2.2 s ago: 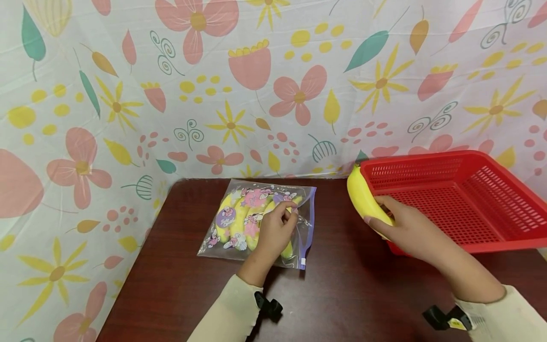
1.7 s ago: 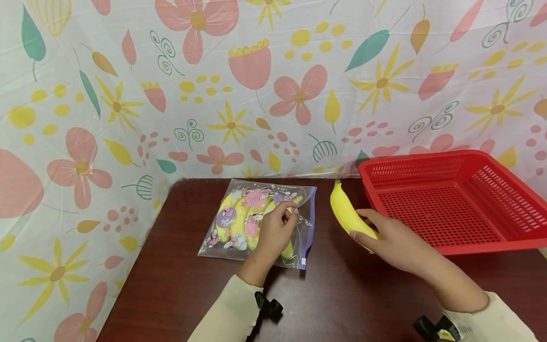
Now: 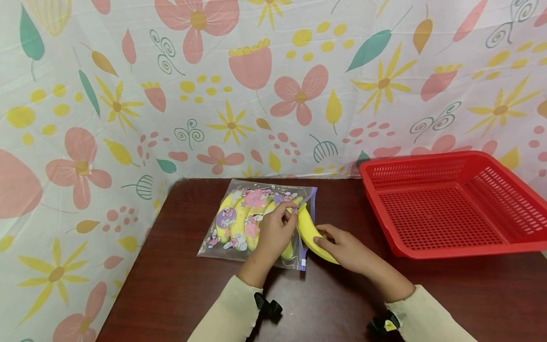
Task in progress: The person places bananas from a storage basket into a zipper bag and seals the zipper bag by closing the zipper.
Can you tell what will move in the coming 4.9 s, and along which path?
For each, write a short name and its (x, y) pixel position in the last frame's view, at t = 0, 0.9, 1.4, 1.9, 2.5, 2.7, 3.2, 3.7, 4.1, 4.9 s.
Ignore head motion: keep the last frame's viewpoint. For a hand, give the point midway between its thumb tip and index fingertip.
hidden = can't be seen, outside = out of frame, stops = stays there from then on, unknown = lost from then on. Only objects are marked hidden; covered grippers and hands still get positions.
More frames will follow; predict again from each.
yellow banana: (310, 235) (306, 238) (304, 239) (298, 240) hidden hidden hidden hidden hidden hidden
right hand: (321, 234) (311, 221) (304, 218) (303, 219) (295, 218) (293, 223) (295, 225) (306, 236) (309, 248) (302, 255)

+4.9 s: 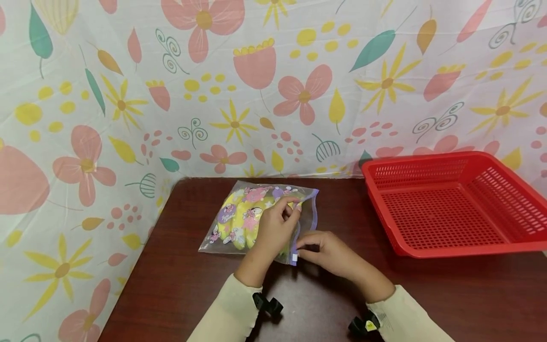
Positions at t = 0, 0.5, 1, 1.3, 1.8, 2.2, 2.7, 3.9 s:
clear printed zipper bag with purple zipper: (256, 220) (258, 219) (267, 217) (274, 218) (283, 220) (287, 218) (286, 211) (303, 201)
left hand: (309, 204) (301, 199) (297, 206) (299, 211) (293, 201) (285, 192) (266, 186) (260, 178)
right hand: (304, 253) (299, 242) (299, 224) (300, 213) (300, 202) (312, 202) (344, 197) (355, 164)

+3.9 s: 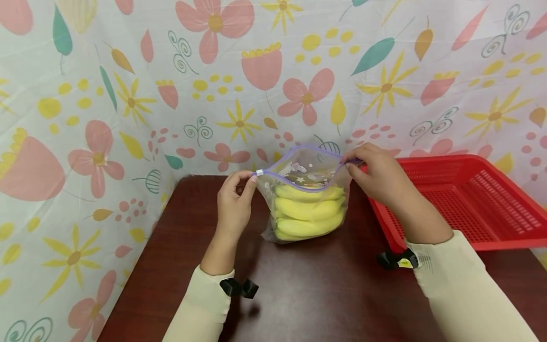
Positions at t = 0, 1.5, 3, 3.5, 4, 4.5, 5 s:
right hand: (355, 164) (298, 170) (270, 177) (269, 178) (271, 177) (275, 176) (277, 174)

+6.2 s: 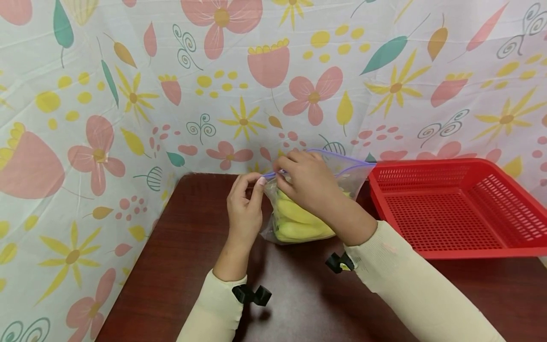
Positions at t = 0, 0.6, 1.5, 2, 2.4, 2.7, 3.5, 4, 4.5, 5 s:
right hand: (287, 174) (287, 176) (290, 176) (292, 175) (292, 176) (293, 176) (296, 175) (297, 174) (299, 173) (302, 172)

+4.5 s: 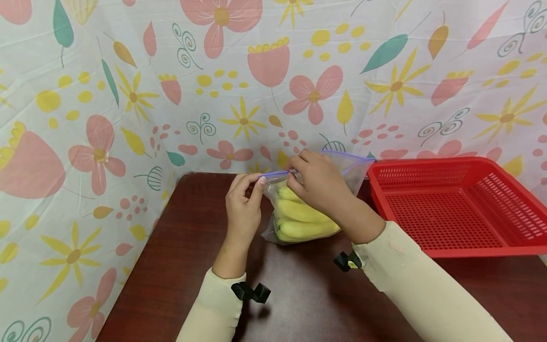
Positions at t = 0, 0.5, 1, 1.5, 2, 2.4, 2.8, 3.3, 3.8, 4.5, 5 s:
right hand: (299, 173) (303, 172) (306, 171) (310, 170) (312, 169) (313, 168) (316, 167) (318, 166) (322, 167) (327, 166) (330, 166)

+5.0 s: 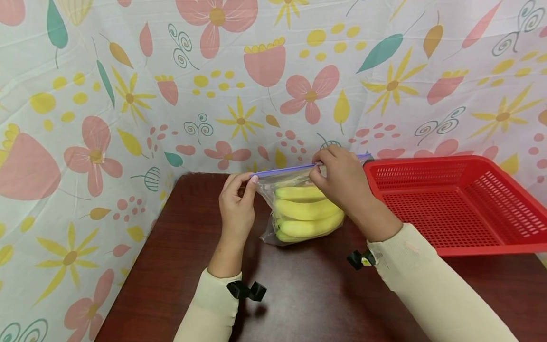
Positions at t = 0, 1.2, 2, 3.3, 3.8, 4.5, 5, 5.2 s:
right hand: (327, 165) (333, 164) (338, 164) (349, 163) (352, 162) (358, 161) (363, 162) (364, 162)

